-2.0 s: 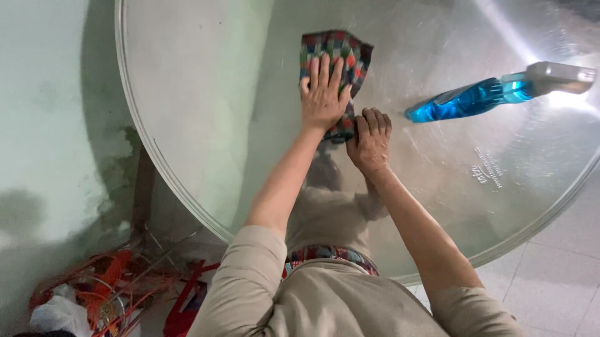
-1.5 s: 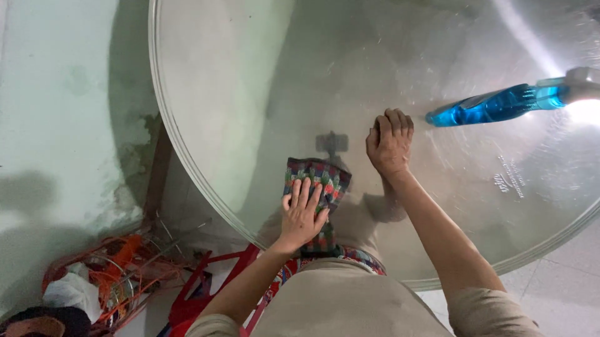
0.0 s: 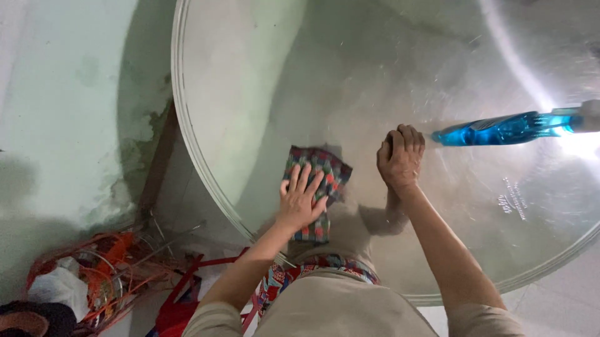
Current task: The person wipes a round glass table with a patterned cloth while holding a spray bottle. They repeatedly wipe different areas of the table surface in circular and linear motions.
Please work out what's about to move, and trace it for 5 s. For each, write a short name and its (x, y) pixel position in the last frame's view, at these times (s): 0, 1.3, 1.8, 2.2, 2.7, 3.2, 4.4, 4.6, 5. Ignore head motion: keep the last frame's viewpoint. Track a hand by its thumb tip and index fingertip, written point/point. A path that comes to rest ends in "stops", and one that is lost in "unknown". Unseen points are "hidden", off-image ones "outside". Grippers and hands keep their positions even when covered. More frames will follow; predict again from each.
multicolored checkered cloth: (313, 187) (304, 189) (300, 117) (301, 55) (318, 169) (354, 124) (290, 185) (285, 161) (294, 56)
left hand: (327, 196)/(323, 171) (318, 196)/(311, 172) (316, 126)/(307, 98) (319, 58)/(303, 34) (333, 178)/(324, 152) (366, 134)/(367, 107) (304, 194)/(296, 169) (300, 168)/(291, 143) (308, 51)/(292, 26)

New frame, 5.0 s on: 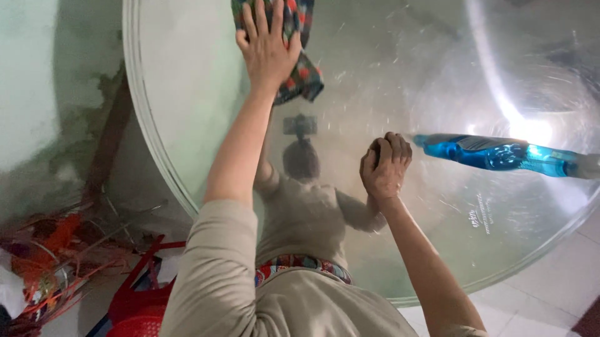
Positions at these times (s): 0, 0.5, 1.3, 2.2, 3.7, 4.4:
multicolored checkered cloth: (277, 37) (279, 106) (221, 94) (235, 201) (275, 168) (391, 214)
left hand: (295, 33)/outside (298, 116)/(283, 87) (241, 98)/(223, 70) (251, 204)/(234, 182) (294, 168)/(272, 147) (283, 147)/(269, 118)
right hand: (374, 151)/(379, 141) (371, 149)/(378, 138) (371, 150)/(379, 139) (372, 144)/(380, 134) (372, 149)/(382, 142) (359, 193)/(367, 180)

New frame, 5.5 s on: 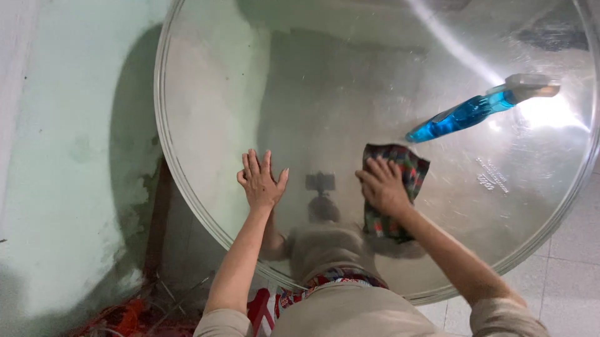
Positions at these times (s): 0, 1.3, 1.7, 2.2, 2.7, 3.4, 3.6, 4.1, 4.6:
multicolored checkered cloth: (393, 187) (417, 202) (427, 168) (322, 206) (462, 200) (328, 150) (349, 191) (291, 166) (324, 89)
left hand: (288, 171)/(268, 153) (289, 171)/(269, 153) (290, 171)/(269, 152) (287, 172)/(269, 154) (282, 172)/(264, 154) (215, 170)/(205, 151) (187, 148)/(164, 131) stops
right hand: (361, 183)/(358, 171) (390, 194)/(396, 175) (417, 150)/(439, 138) (302, 215)/(297, 199) (461, 178)/(475, 171) (315, 142)/(317, 128) (344, 175)/(353, 163) (276, 158)/(278, 136) (308, 78)/(314, 62)

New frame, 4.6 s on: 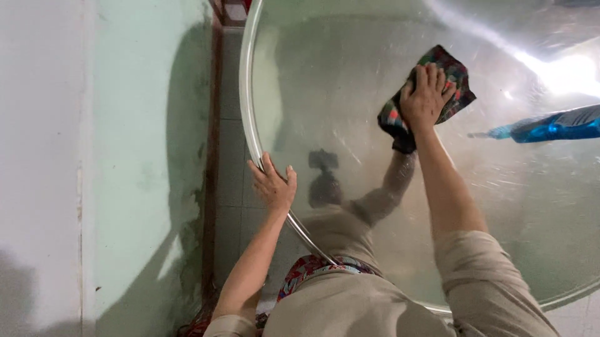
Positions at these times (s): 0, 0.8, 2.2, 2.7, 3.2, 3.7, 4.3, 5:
multicolored checkered cloth: (427, 95) (409, 172) (480, 146) (425, 83) (341, 168) (482, 140) (345, 96) (458, 167)
right hand: (407, 84)/(416, 66) (389, 176)/(380, 162) (454, 138)/(463, 118) (417, 64)/(438, 54) (322, 176)/(316, 159) (468, 123)/(488, 111) (323, 94)/(334, 72) (439, 158)/(444, 138)

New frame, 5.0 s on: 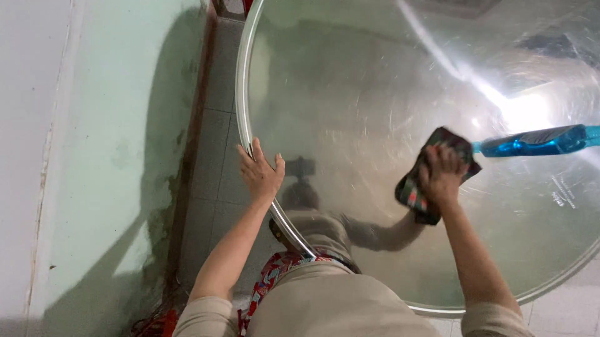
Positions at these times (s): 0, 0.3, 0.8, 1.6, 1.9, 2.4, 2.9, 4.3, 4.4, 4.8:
multicolored checkered cloth: (437, 173) (427, 111) (305, 101) (427, 141) (357, 86) (298, 146) (417, 180) (320, 114) (323, 95) (328, 45)
left hand: (278, 157)/(254, 139) (279, 158)/(255, 139) (280, 160)/(256, 139) (276, 158)/(254, 140) (279, 155)/(255, 139) (270, 155)/(248, 142) (270, 153)/(249, 143) (333, 138)/(326, 107) (336, 118)/(329, 84) (342, 69)/(331, 37)
right hand: (420, 163)/(426, 145) (422, 90)/(441, 83) (283, 101)/(287, 78) (419, 121)/(437, 112) (344, 75)/(361, 61) (275, 153)/(272, 133) (400, 173)/(404, 153) (384, 133)/(384, 125) stops

